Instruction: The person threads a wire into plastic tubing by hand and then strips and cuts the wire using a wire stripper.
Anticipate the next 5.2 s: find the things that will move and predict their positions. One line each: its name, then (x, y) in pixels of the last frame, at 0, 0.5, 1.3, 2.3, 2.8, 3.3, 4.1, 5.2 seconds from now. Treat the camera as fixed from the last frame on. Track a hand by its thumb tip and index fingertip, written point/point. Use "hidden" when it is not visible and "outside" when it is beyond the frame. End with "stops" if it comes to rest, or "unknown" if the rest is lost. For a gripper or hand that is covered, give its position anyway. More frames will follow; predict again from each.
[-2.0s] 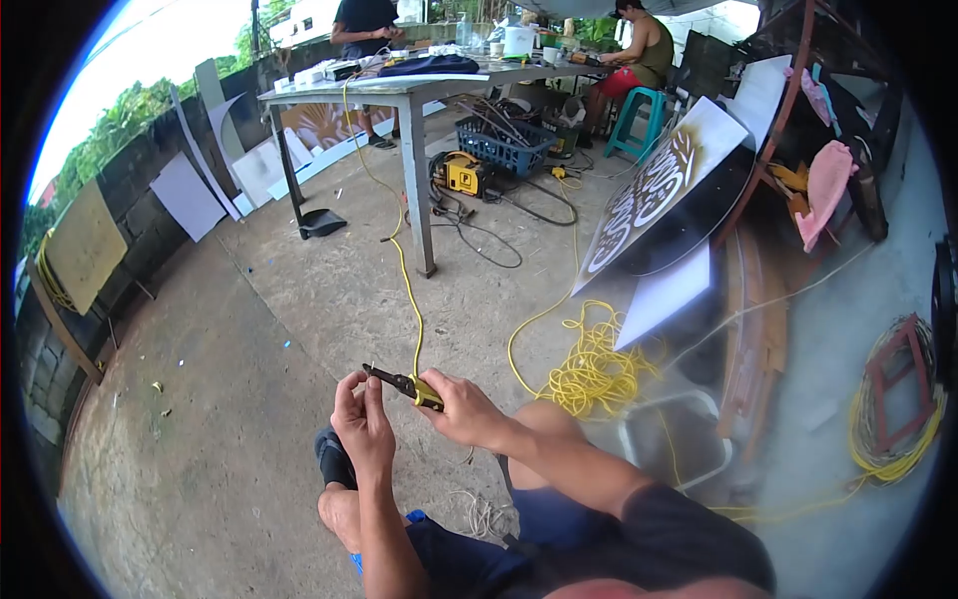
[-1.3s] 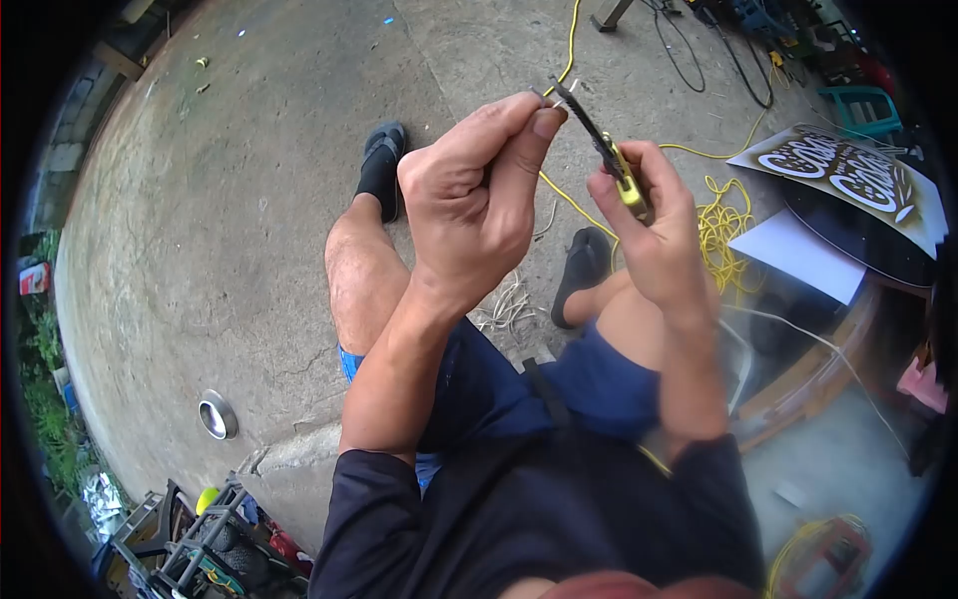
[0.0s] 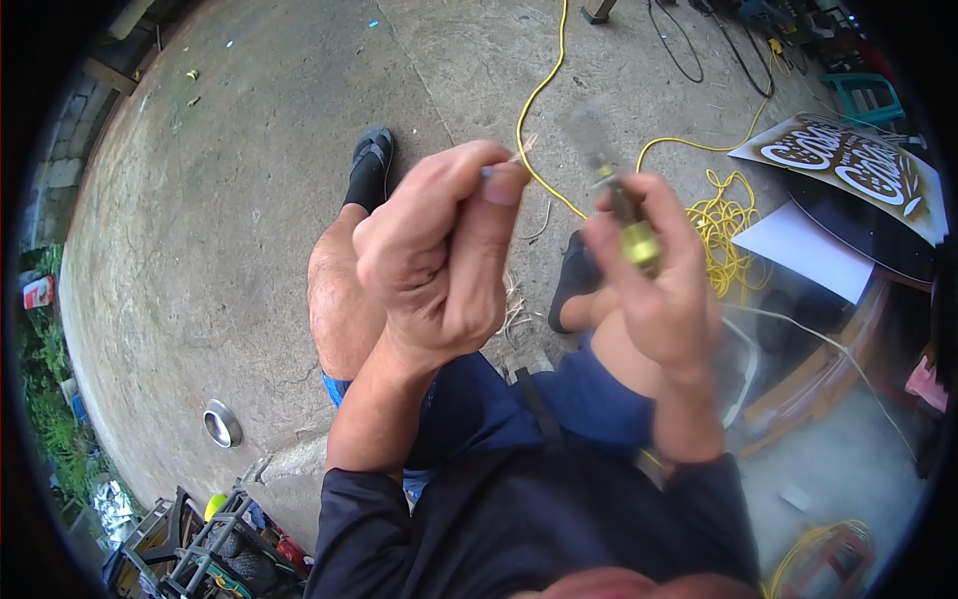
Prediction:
yellow-handled wire stripper: (623, 207) (617, 203) (632, 185) (632, 155) (599, 185) (591, 192) (584, 194) (578, 191)
short thin grey-white wire: (506, 162) (329, 151) (497, 196) (482, 78) (522, 113) (520, 129) stops
left hand: (498, 177)/(496, 156) (433, 167)/(384, 79) (557, 266)/(535, 243) (463, 106)/(475, 79) (492, 131)/(501, 114) (495, 144)/(496, 124) (497, 142)/(504, 124) (499, 138)/(499, 131)
right hand: (635, 200)/(635, 180) (627, 214)/(633, 179) (645, 230)/(655, 170) (611, 197)/(628, 134) (605, 236)/(605, 149) (578, 257)/(605, 138) (565, 228)/(573, 192) (569, 218)/(581, 172)

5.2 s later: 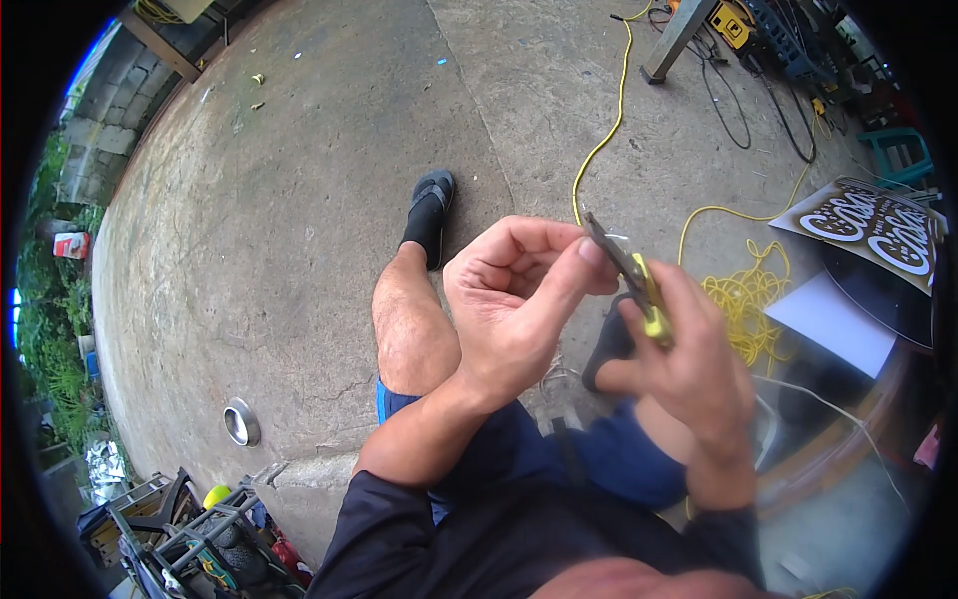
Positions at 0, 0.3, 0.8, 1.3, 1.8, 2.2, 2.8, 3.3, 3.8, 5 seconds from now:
short thin grey-white wire: (608, 237) (611, 238) (606, 238) (586, 242) (593, 238) (605, 230) (613, 236) (610, 239) (610, 254) (590, 263)
left hand: (584, 245)/(584, 236) (585, 248)/(584, 236) (577, 252)/(580, 237) (556, 246)/(563, 227) (551, 237)/(561, 225) (572, 236)/(582, 223) (595, 239)/(602, 239) (582, 241)/(603, 247) (581, 270)/(597, 269) (582, 266)/(596, 284)
right hand: (625, 308)/(641, 267) (627, 307)/(643, 266) (613, 327)/(620, 304) (628, 330)/(635, 279) (631, 327)/(638, 274) (645, 317)/(654, 267) (654, 314)/(666, 273) (637, 314)/(651, 277) (629, 323)/(650, 292) (651, 312)/(666, 280)

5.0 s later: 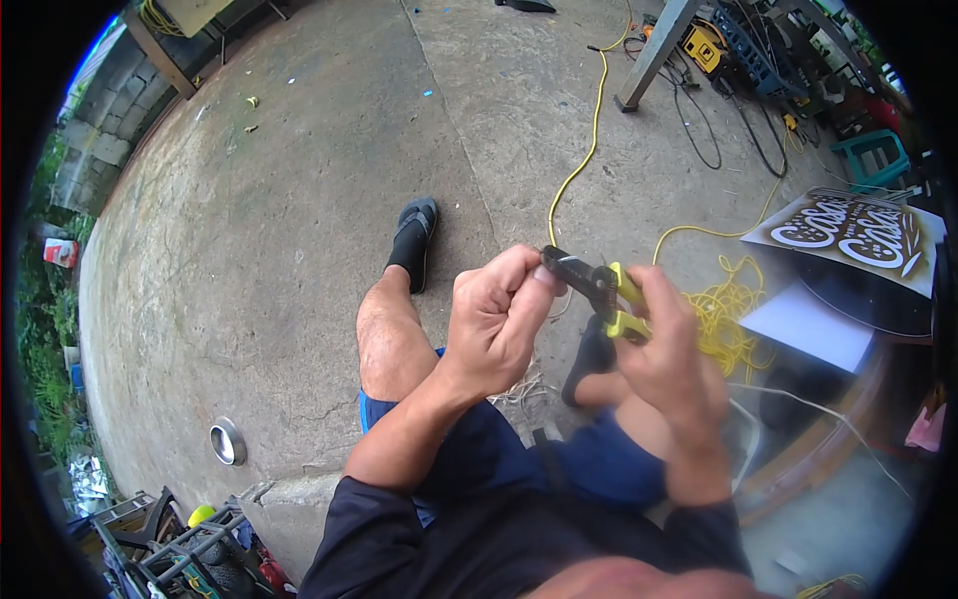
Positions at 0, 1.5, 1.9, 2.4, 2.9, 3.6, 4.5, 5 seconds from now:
yellow-handled wire stripper: (609, 294) (622, 281) (660, 259) (651, 250) (682, 257) (573, 286) (593, 341) (593, 341)
short thin grey-white wire: (554, 265) (514, 244) (447, 191) (515, 258) (598, 228) (546, 214) (628, 237) (562, 295)
left hand: (547, 267)/(560, 283) (554, 258)/(539, 248) (453, 194)/(467, 171) (546, 246)/(563, 222) (569, 281)/(615, 247) (543, 231)/(543, 188) (601, 289)/(608, 255) (561, 266)/(572, 255)
right hand: (613, 312)/(625, 282) (646, 312)/(648, 259) (643, 284)/(660, 260) (658, 284)/(610, 267) (675, 259)/(646, 244) (564, 302)/(590, 276) (638, 205)/(617, 204) (579, 279)/(577, 269)

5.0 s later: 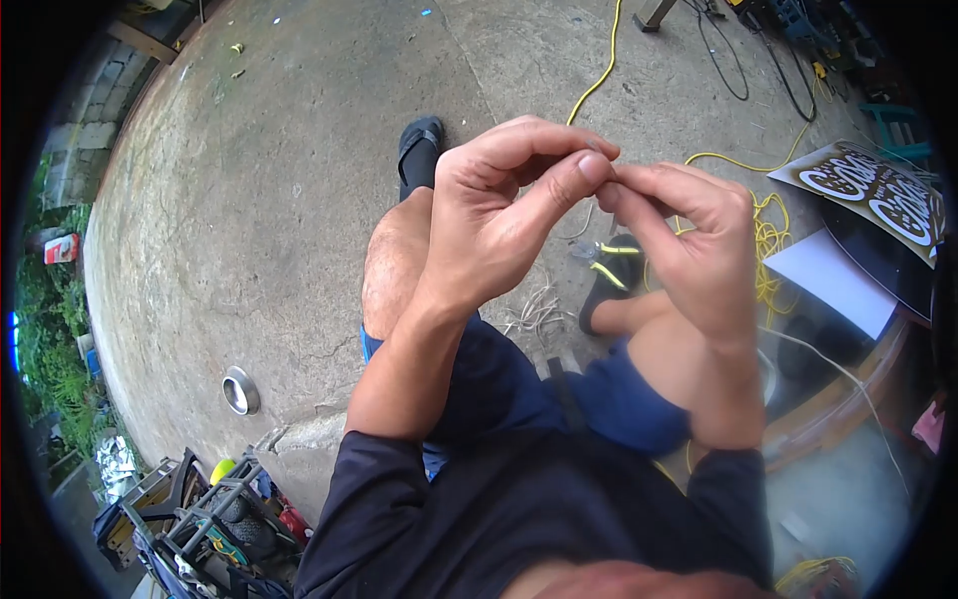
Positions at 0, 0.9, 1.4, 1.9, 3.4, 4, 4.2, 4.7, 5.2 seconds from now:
short thin grey-white wire: (593, 207) (648, 261) (641, 226) (636, 256) (639, 291) (639, 306) (634, 299) (623, 290) (633, 247)
left hand: (593, 168)/(605, 155) (641, 229)/(639, 202) (617, 224)/(625, 216) (604, 262)/(616, 245) (610, 294)/(623, 278) (623, 304)/(625, 303) (610, 305)/(613, 295) (614, 281)/(616, 282) (618, 247)/(621, 234)
right hand: (613, 189)/(610, 176) (662, 228)/(661, 208) (641, 234)/(655, 210) (630, 272)/(650, 253) (638, 283)/(646, 275) (628, 310)/(640, 300) (629, 299)/(638, 291) (630, 278)/(634, 268) (639, 244)/(649, 234)

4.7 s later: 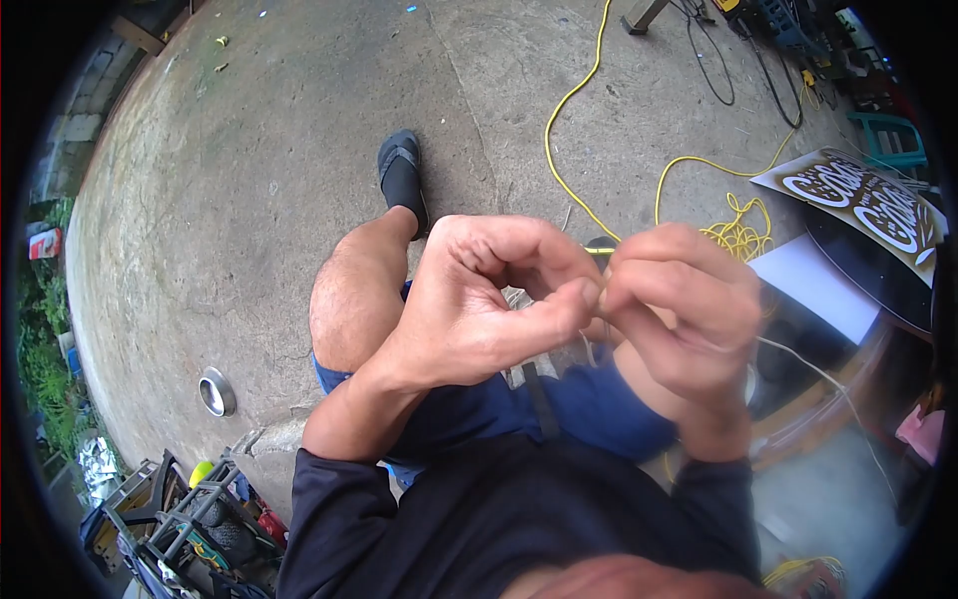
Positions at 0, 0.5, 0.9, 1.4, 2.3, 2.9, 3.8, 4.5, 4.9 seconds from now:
short thin grey-white wire: (599, 302) (610, 258) (624, 265) (620, 294) (583, 326) (605, 261) (626, 269) (620, 238) (602, 258)
left hand: (589, 293)/(591, 293) (594, 257)/(598, 243) (608, 268)/(617, 251) (592, 291)/(608, 281) (586, 295)/(598, 284) (586, 258)/(587, 247) (591, 268)/(616, 257) (626, 264)/(604, 259) (575, 289)/(564, 280)
right hand: (606, 289)/(610, 280) (617, 254)/(628, 244) (622, 267)/(640, 254) (618, 293)/(635, 282) (598, 297)/(603, 286) (622, 265)/(628, 253) (635, 278)/(634, 280) (632, 256)/(642, 242) (616, 276)/(619, 269)

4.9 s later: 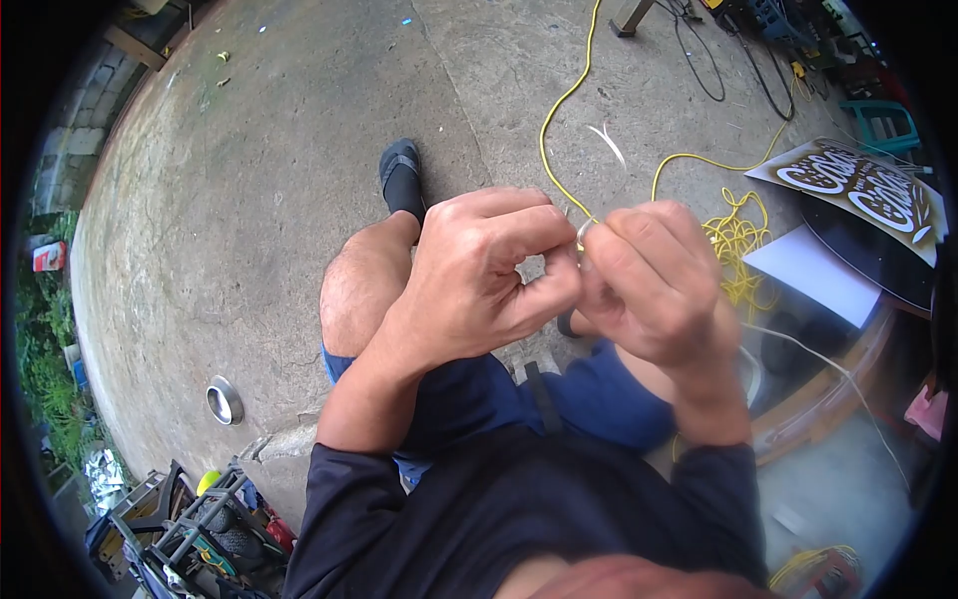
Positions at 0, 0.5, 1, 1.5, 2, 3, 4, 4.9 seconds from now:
yellow-handled wire stripper: hidden (589, 262) (589, 262) (589, 262) (589, 262) (589, 262) (698, 205) (583, 202)
short thin grey-white wire: (582, 231) (580, 224) (569, 208) (566, 206) (593, 207) (548, 148) (508, 116) (487, 145)
left hand: (559, 261)/(548, 253) (524, 237)/(528, 235) (574, 230)/(564, 160) (590, 218)/(566, 145) (591, 211)/(558, 134) (557, 152)/(566, 157) (510, 127)/(517, 123) (493, 160)/(483, 167)
right hand: (598, 248)/(598, 238) (639, 230)/(637, 224) (643, 221)/(634, 236) (611, 216)/(615, 194) (612, 205)/(612, 190) (602, 249)/(616, 225) (705, 236)/(699, 236) (574, 282)/(625, 266)

